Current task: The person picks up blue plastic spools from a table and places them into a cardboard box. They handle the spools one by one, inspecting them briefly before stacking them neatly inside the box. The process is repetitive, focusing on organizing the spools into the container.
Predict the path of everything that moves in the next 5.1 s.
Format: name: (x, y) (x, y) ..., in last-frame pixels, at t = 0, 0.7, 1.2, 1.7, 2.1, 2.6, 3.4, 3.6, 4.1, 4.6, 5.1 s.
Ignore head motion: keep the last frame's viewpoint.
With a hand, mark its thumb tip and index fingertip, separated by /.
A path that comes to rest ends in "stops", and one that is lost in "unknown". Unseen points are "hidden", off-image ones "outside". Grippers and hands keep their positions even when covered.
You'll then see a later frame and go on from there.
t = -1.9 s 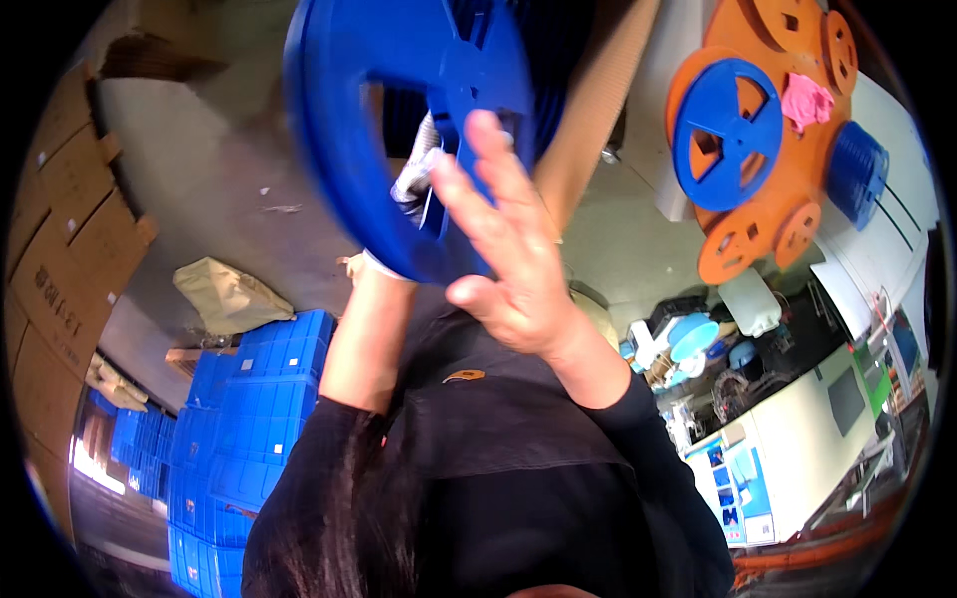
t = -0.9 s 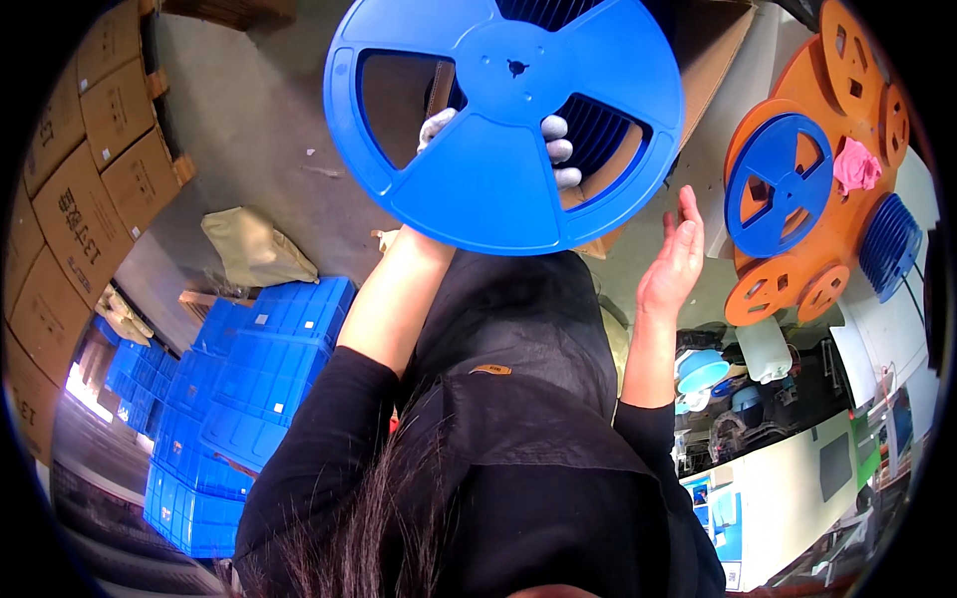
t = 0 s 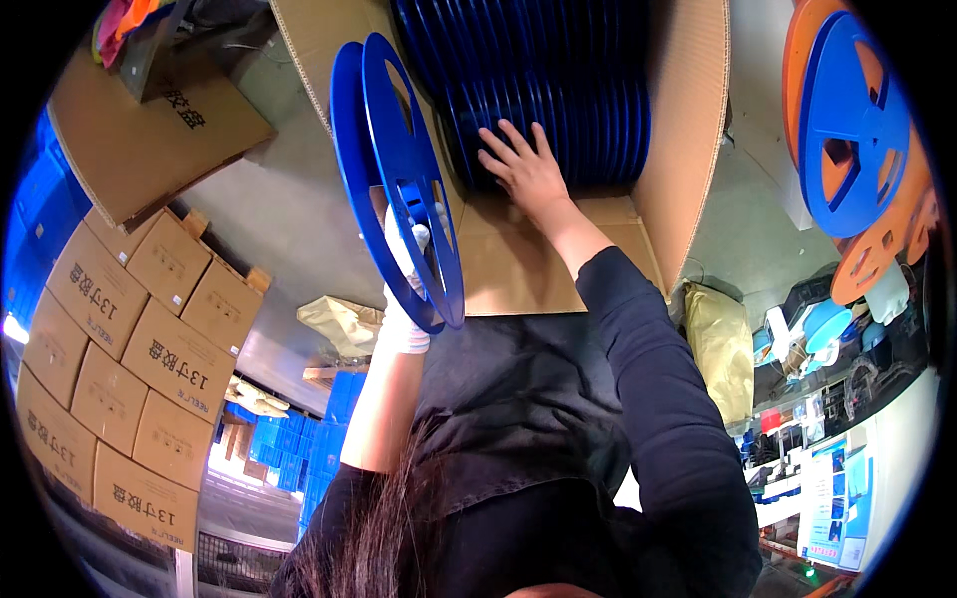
blue plastic spool: (401, 187) (447, 130) (441, 142) hidden hidden hidden hidden hidden hidden hidden hidden
blue plastic spool: (855, 127) (855, 127) (855, 127) (864, 146) (594, 202) (534, 207) (599, 150) (569, 187) (561, 197) (574, 183) (577, 126)
left hand: (424, 223)/(418, 192) (433, 169)/(432, 157) (471, 224)/(462, 205) (481, 249)/(480, 229) (301, 216)/(407, 157) (319, 201)/(364, 174) (257, 247)/(295, 170) (288, 288)/(304, 224) (321, 294)/(311, 239) (532, 287)/(511, 209) (375, 287)/(332, 243)
right hand: (503, 176)/(480, 151) (519, 173)/(490, 147) (767, 187)/(823, 171) (772, 238)/(802, 218) (624, 381)/(608, 362) (609, 393)/(574, 374) (791, 400)/(761, 334) (791, 274)/(752, 255) (754, 263)/(727, 243) (759, 254)/(729, 237) (760, 213)/(734, 189)

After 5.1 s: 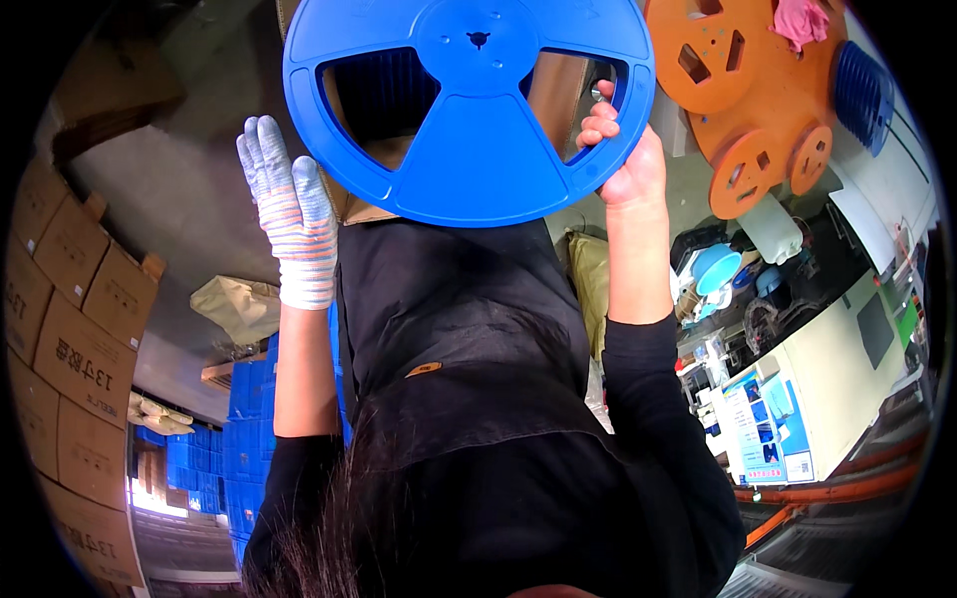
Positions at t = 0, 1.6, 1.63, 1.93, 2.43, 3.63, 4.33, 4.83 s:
blue plastic spool: (474, 52) (326, 35) (327, 33) outside hidden hidden hidden hidden
open cardboard box: (434, 75) (434, 75) (434, 75) (434, 75) (434, 75) (434, 75) (424, 45) (428, 38)
left hand: (303, 156)/(270, 119) (350, 47)/(339, 33) (352, 46)/(342, 32) (322, 69)/(312, 54) (320, 212)/(307, 200) (300, 203)/(306, 194) (312, 139)/(296, 120) (322, 130)/(303, 120)

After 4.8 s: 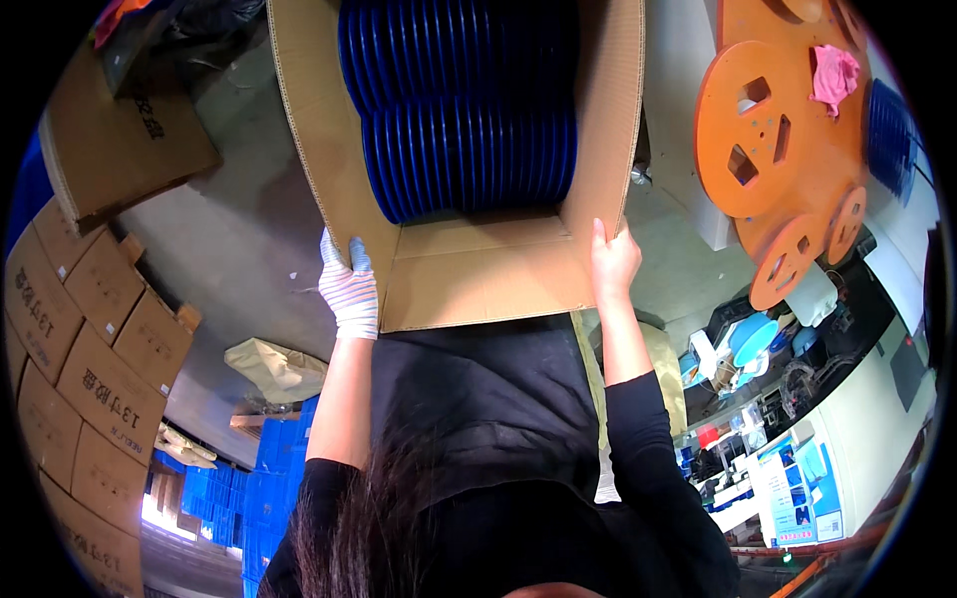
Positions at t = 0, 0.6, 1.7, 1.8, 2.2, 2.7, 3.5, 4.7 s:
left hand: (357, 240)/(336, 226) (344, 250)/(327, 231) (398, 308)/(400, 295) (398, 309)/(399, 295) (403, 310)/(401, 294) (410, 315)/(403, 297) (413, 320)/(400, 300) unknown
right hand: (596, 220)/(607, 209) (563, 223)/(584, 193) (555, 160)/(565, 155) (556, 159)/(567, 153) (547, 155)/(546, 140) (533, 152)/(529, 147) (503, 153)/(506, 146) (470, 158)/(467, 148)

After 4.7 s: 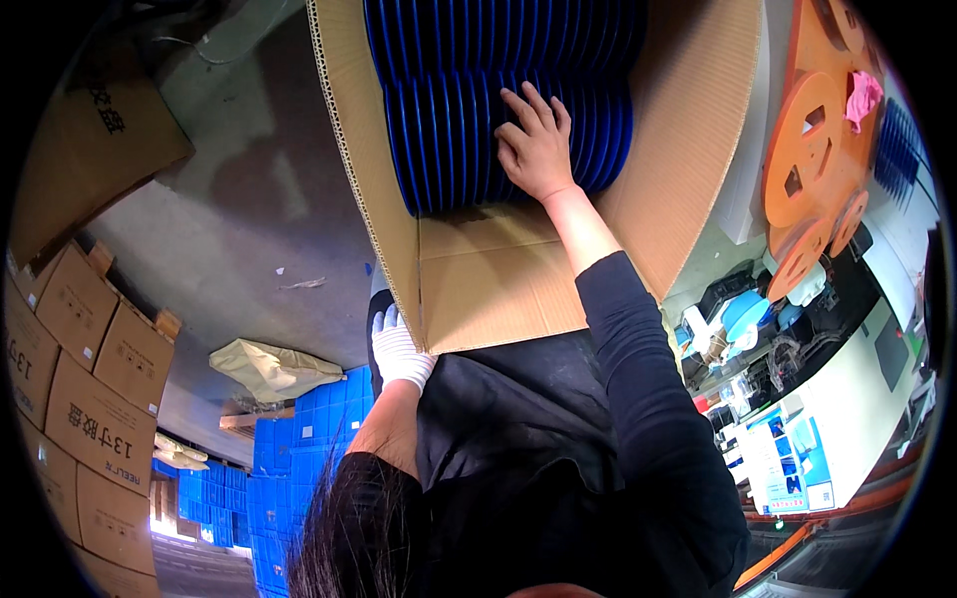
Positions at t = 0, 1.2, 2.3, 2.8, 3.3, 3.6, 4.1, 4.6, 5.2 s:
blue plastic spool: hidden hidden hidden hidden (906, 165) (916, 203) (829, 278) (710, 288) (687, 398)
blue plastic spool: hidden hidden hidden hidden hidden hidden (879, 378) (764, 400) (724, 431)
right hand: (506, 143)/(506, 132) (453, 151)/(453, 146) (531, 235)/(544, 208) (830, 171)/(851, 174) (880, 167)/(891, 169) (889, 201)/(893, 203) (844, 336)/(834, 327) (778, 318)/(770, 315) (768, 325)/(733, 328)

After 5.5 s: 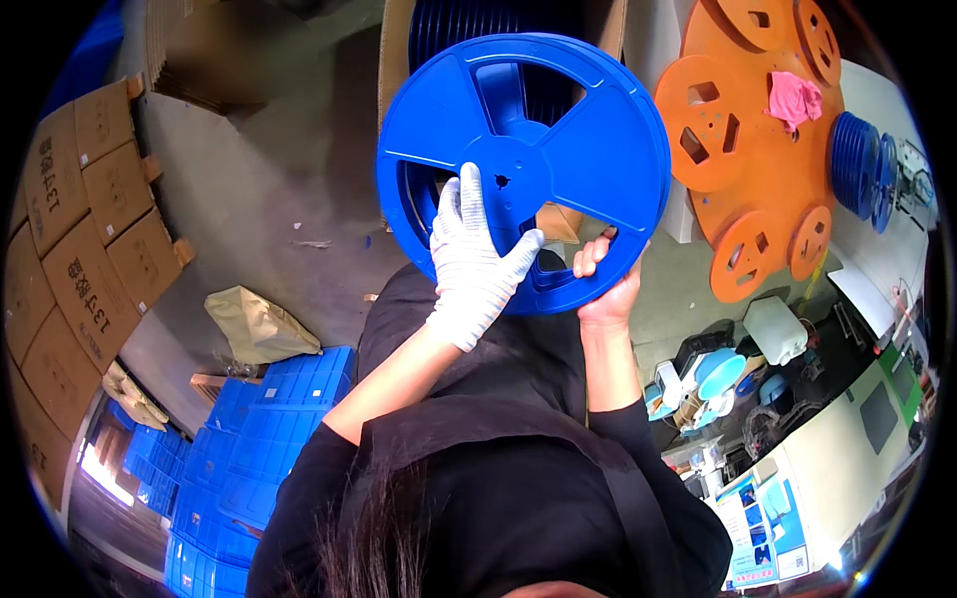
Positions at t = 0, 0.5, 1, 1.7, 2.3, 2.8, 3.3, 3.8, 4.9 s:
blue plastic spool: (516, 179) (354, 182) (336, 190) (266, 208) (287, 198) (292, 211) (297, 200) (250, 206) (429, 166)
blue plastic spool: (526, 167) (618, 164) (576, 169) (554, 160) (598, 99) (601, 119) (582, 124) (560, 144) (433, 157)
left hand: (527, 233)/(466, 166) (336, 236)/(396, 173) (329, 230)/(404, 173) (244, 278)/(283, 206) (309, 233)/(347, 175) (294, 250)/(354, 178) (291, 239)/(364, 176) (242, 274)/(293, 191) (399, 220)/(477, 170)
right hand: (652, 241)/(606, 228) (706, 264)/(654, 231) (703, 258)/(659, 234) (672, 242)/(636, 231) (701, 236)/(638, 187) (732, 253)/(678, 199) (719, 228)/(670, 195) (669, 226)/(648, 218) (342, 356)/(324, 285)

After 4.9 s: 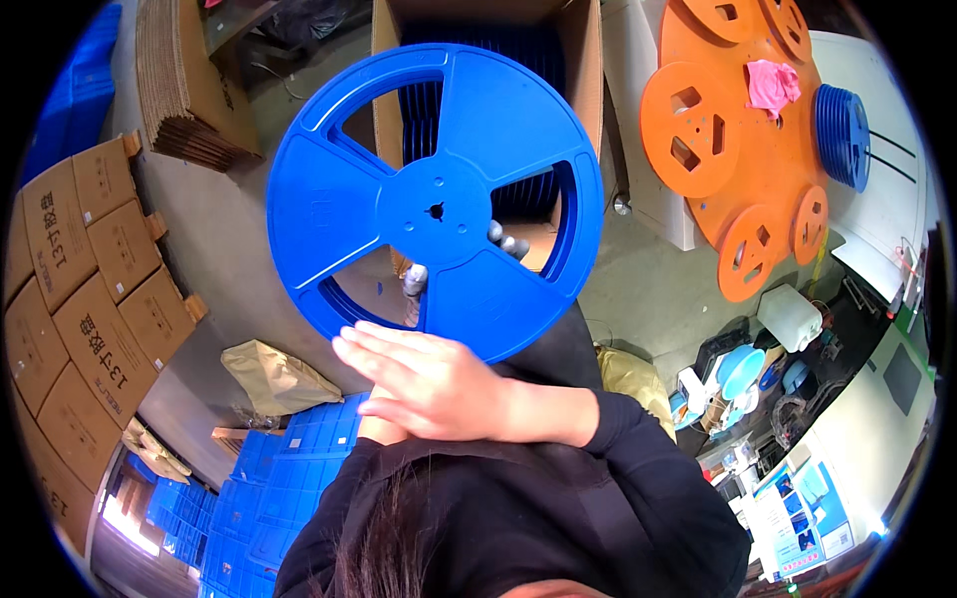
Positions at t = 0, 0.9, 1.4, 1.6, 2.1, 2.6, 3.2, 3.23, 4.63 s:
blue plastic spool: (434, 217) (330, 298) (334, 258) (372, 215) (380, 182) (348, 213) (379, 126) (378, 122) (406, 76)
blue plastic spool: (435, 206) (358, 289) (382, 248) (408, 200) (412, 172) (422, 158) (422, 158) (422, 158) hidden
left hand: (409, 270)/(477, 213) (394, 330)/(396, 307) (408, 310)/(404, 297) (408, 256)/(403, 246) (413, 202)/(411, 196) (406, 236)/(396, 215) (403, 114)/(399, 111) (399, 110)/(396, 108) (453, 201)/(455, 168)
right hand: (370, 408)/(345, 342) (497, 234)/(497, 213) (433, 208)/(408, 189) (448, 206)/(424, 189) (451, 210)/(425, 190) (456, 208)/(427, 189) (452, 205)/(424, 189) (452, 206)/(424, 189) (520, 202)/(527, 175)

